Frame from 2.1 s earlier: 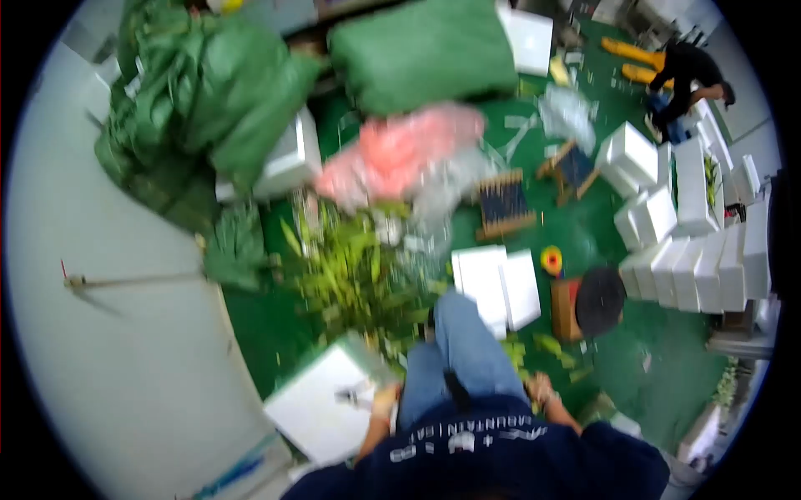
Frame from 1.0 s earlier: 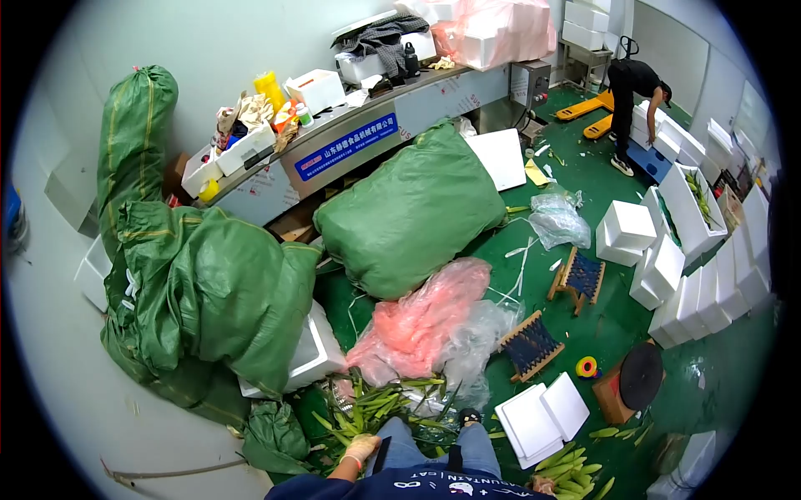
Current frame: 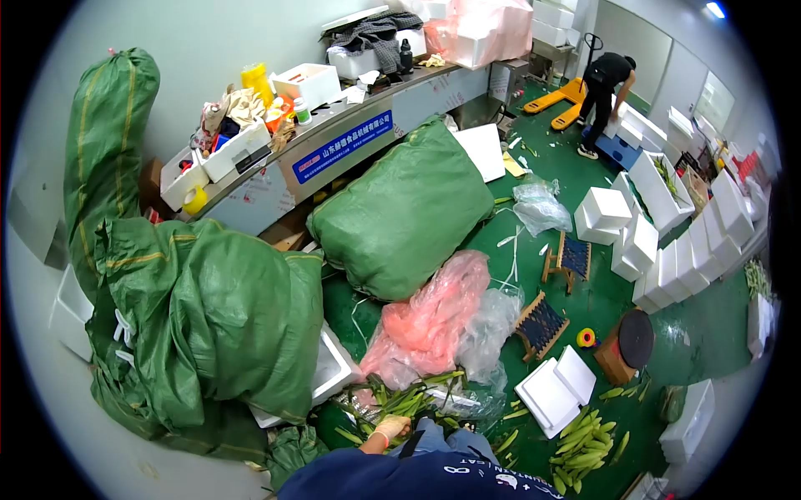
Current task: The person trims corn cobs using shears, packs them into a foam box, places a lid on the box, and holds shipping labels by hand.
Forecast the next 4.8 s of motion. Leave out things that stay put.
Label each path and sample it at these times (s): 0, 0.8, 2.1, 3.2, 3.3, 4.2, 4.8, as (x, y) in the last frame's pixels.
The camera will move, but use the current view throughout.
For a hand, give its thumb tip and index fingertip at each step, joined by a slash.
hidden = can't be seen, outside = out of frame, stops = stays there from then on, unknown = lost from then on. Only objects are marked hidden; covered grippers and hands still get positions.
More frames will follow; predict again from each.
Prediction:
left hand: (411, 420)/(410, 427) (410, 416)/(408, 423) (398, 413)/(399, 417) (395, 427)/(394, 430) (393, 427)/(392, 432) (385, 423)/(385, 428) (384, 385)/(384, 390)
right hand: (503, 436)/(502, 437) (509, 441)/(505, 444) (497, 488)/(496, 488) (493, 493)/(493, 494) (492, 494)/(492, 494) (506, 492)/(506, 494) (512, 414)/(515, 417)

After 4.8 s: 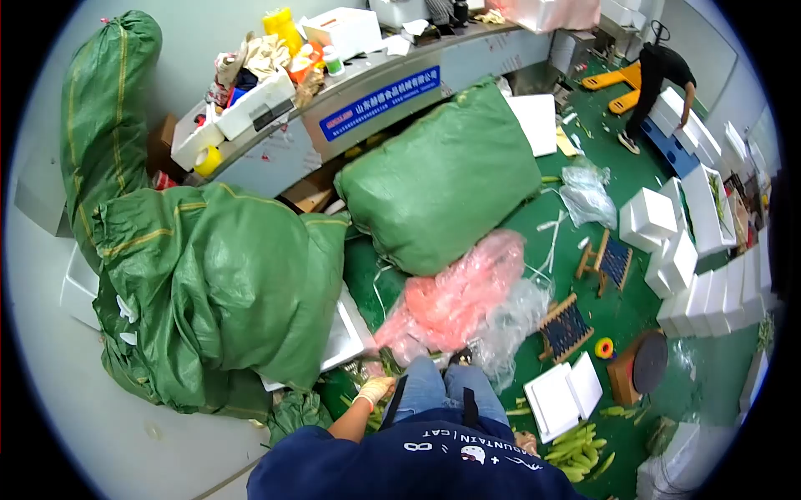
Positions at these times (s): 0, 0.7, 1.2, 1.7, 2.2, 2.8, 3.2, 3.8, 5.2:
white shipping label strip: (397, 46) (397, 46) (390, 43) (376, 82) (407, 87) (432, 109) (427, 112) (433, 111) (470, 129)
left hand: (392, 381)/(391, 387) (366, 80)/(363, 74) (365, 65)/(363, 66) (357, 72)/(388, 83) (401, 59)/(431, 73) (423, 69)/(458, 92) (406, 53)/(445, 68) (407, 61)/(430, 64) (449, 103)/(463, 116)
right hand: (513, 431)/(515, 433) (422, 182)/(430, 182) (390, 45)/(396, 41) (372, 92)/(373, 83) (397, 149)/(418, 127) (405, 167)/(414, 168) (405, 174)/(411, 175) (411, 172)/(416, 174) (433, 187)/(440, 187)

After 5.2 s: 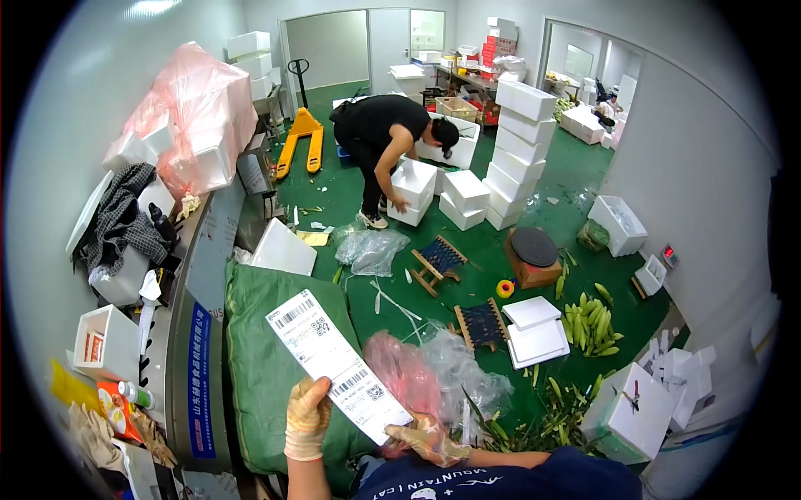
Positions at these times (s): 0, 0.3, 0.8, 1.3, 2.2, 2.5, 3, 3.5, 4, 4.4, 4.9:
right hand: (387, 429)/(383, 421) (387, 428)/(382, 422) (388, 434)/(384, 429) (390, 437)/(385, 432) stops

